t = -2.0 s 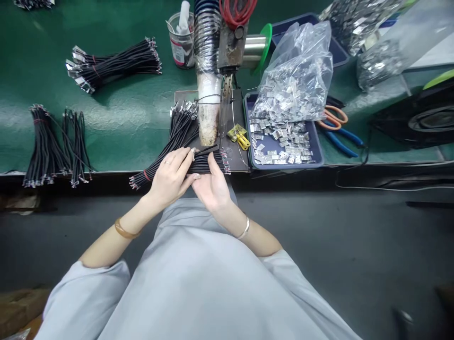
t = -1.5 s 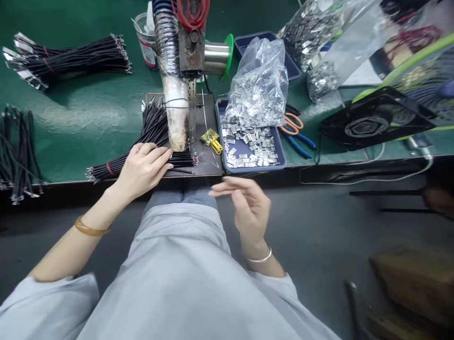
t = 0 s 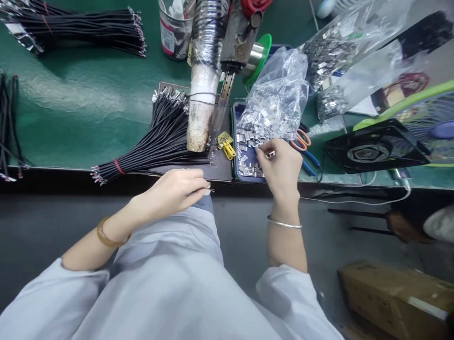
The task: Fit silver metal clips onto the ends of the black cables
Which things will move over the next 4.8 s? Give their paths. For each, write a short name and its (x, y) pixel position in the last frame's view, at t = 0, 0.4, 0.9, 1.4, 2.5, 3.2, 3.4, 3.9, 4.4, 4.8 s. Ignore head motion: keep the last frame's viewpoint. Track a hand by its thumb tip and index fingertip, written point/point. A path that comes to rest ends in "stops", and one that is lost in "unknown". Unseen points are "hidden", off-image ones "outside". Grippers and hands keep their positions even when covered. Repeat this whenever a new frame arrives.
black cable: (202, 189) (188, 171) (188, 172) (190, 179) (188, 175) (189, 171) stops
silver metal clip: (270, 154) (252, 157) (259, 169) (211, 172) (211, 170) (211, 166) (214, 164) stops
thin solder wire: hidden (253, 113) (249, 131) (218, 142) hidden (222, 150) (222, 150) (221, 142) stops
left hand: (207, 188)/(204, 193) (208, 175)/(202, 178) (209, 174)/(203, 178) (210, 179)/(208, 182) (206, 176)/(206, 184) (211, 170)/(211, 176) (208, 169)/(210, 174) (208, 162)/(210, 168) (206, 166)/(210, 173) (207, 167)/(211, 173)
right hand: (259, 151)/(260, 155) (252, 159)/(257, 160) (254, 164)/(259, 174) (211, 176)/(210, 179) (215, 175)/(212, 176) (214, 178)/(214, 182) (213, 179)/(213, 182) (213, 173)/(212, 176) stops

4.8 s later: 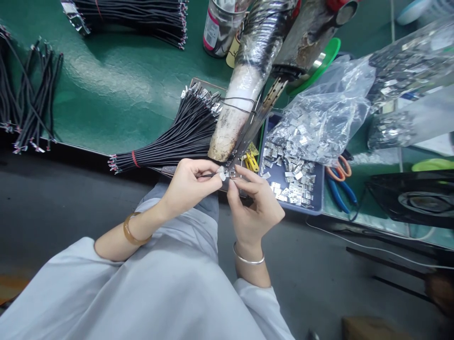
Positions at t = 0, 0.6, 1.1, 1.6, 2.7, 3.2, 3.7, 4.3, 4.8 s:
black cable: (206, 174) (204, 177) (206, 187) (205, 177) (204, 174) (203, 175) (201, 202) hidden hidden
silver metal clip: (231, 173) (231, 175) (232, 187) (233, 179) (230, 172) (230, 172) (222, 198) hidden hidden
thin solder wire: (247, 154) (247, 157) (243, 163) (253, 165) (254, 149) (252, 151) hidden hidden (250, 166)
left hand: (224, 177)/(227, 184) (225, 177)/(223, 184) (221, 187)/(224, 196) (220, 180)/(223, 188) (221, 177)/(222, 183) (221, 177)/(222, 184) (216, 202)/(214, 212) (213, 176)/(213, 183) (223, 187)/(222, 187)
right hand: (230, 181)/(229, 185) (230, 185)/(230, 190) (237, 182)/(239, 189) (253, 190)/(253, 189) (229, 184)/(230, 193) (229, 184)/(228, 194) (290, 189)/(291, 191) (273, 165)/(272, 170) (251, 189)/(254, 197)

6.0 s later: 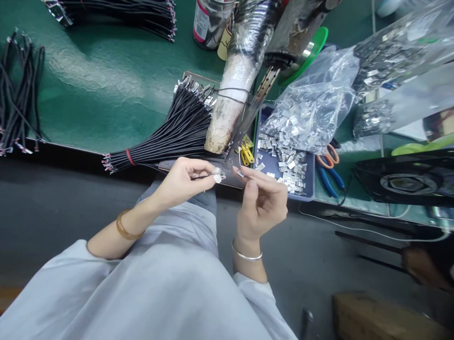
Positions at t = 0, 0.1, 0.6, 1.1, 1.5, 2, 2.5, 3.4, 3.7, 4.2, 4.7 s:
black cable: (201, 176) (201, 176) (202, 174) (201, 172) (203, 170) (203, 166) (204, 167) (203, 168) (202, 170) (204, 170) (209, 181)
silver metal clip: (240, 173) (240, 175) (231, 170) (228, 173) (228, 171) (229, 162) (228, 162) (227, 163) (227, 164) (229, 165) (230, 176)
thin solder wire: (239, 156) (246, 156) (239, 156) (242, 157) (246, 153) (244, 145) (242, 147) (241, 147) (243, 146) (240, 128) (248, 142)
left hand: (221, 182)/(219, 184) (222, 180)/(220, 184) (221, 178)/(216, 182) (221, 176)/(220, 181) (222, 175)/(223, 177) (223, 165)/(224, 169) (220, 169)/(222, 172) (220, 169)/(223, 172) (221, 170)/(223, 174) (219, 169)/(222, 174) (221, 179)/(226, 183)
right hand: (245, 181)/(244, 181) (238, 180)/(240, 183) (234, 183)/(235, 184) (235, 183)/(237, 187) (227, 182)/(228, 186) (226, 175)/(226, 179) (227, 174)/(226, 177) (227, 173)/(227, 180) (227, 174)/(228, 181) (227, 170)/(227, 176) (236, 170)/(239, 176)

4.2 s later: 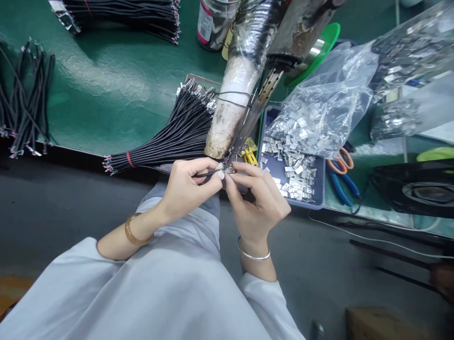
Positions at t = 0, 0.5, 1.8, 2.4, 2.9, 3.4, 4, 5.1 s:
black cable: (204, 175) (209, 186) (200, 174) (203, 179) (203, 174) (201, 178) (204, 173) (200, 199)
silver metal clip: (229, 170) (231, 182) (225, 173) (229, 175) (229, 173) (229, 178) (229, 169) (224, 201)
thin solder wire: (241, 132) (250, 147) (253, 153) (258, 151) (257, 152) (250, 157) (263, 138) (265, 153)
left hand: (219, 175)/(222, 179) (221, 184)/(226, 189) (223, 178)/(222, 183) (220, 177)/(222, 186) (224, 179)/(221, 186) (220, 182)/(219, 188) (222, 173)/(222, 179) (214, 200)/(215, 207)
right hand: (227, 176)/(227, 181) (237, 175)/(240, 182) (228, 180)/(227, 185) (231, 178)/(231, 183) (233, 181)/(233, 184) (239, 190)/(236, 192) (230, 179)/(229, 186) (254, 187)/(252, 191)

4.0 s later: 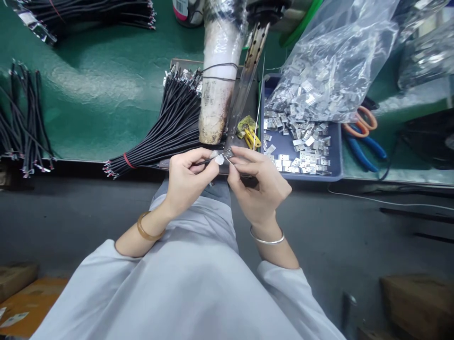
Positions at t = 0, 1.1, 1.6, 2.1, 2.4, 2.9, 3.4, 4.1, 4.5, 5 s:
black cable: (202, 162) (204, 189) (165, 169) hidden hidden hidden hidden hidden hidden hidden
black cable: hidden hidden hidden (208, 169) (210, 182) (204, 169) (203, 170) (212, 173) (203, 170) (202, 170)
silver metal clip: (228, 154) (229, 188) (182, 162) hidden hidden hidden hidden hidden hidden hidden
silver metal clip: hidden hidden hidden hidden (311, 144) (247, 171) (227, 163) (226, 167) (228, 169) (223, 166)
thin solder wire: (258, 113) (263, 129) (271, 108) (260, 119) (254, 126) (244, 136) (242, 133) (238, 143) (242, 146) (248, 145)
left hand: (221, 159)/(222, 166) (218, 188)/(220, 195) (185, 163)/(187, 168) (200, 163)/(209, 163) (215, 178)/(221, 176) (224, 174)/(219, 179) (224, 170)/(224, 174) (219, 173)/(222, 181) (231, 177)/(222, 175) (227, 174)/(224, 173)
right hand: (230, 164)/(230, 172) (257, 168)/(255, 173) (277, 169)/(282, 176) unknown

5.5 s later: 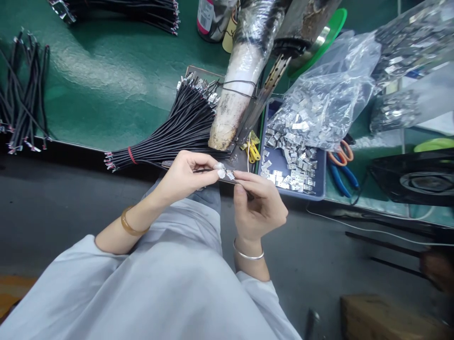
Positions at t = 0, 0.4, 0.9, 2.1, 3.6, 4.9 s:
silver metal clip: (230, 175) (232, 174) (230, 165) (232, 162) (233, 175) (226, 175)
thin solder wire: (248, 156) (245, 157) (258, 147) (248, 146) (242, 147) (250, 159)
left hand: (227, 177)/(224, 178) (225, 177)/(220, 180) (228, 169)/(226, 176) (224, 165)/(228, 170) (227, 178)/(225, 183) (219, 174)/(209, 191)
right hand: (236, 184)/(235, 184) (240, 182)/(243, 184) (232, 177)/(232, 181) (231, 171)/(231, 173) (232, 179)/(228, 183) (220, 180)/(219, 178)

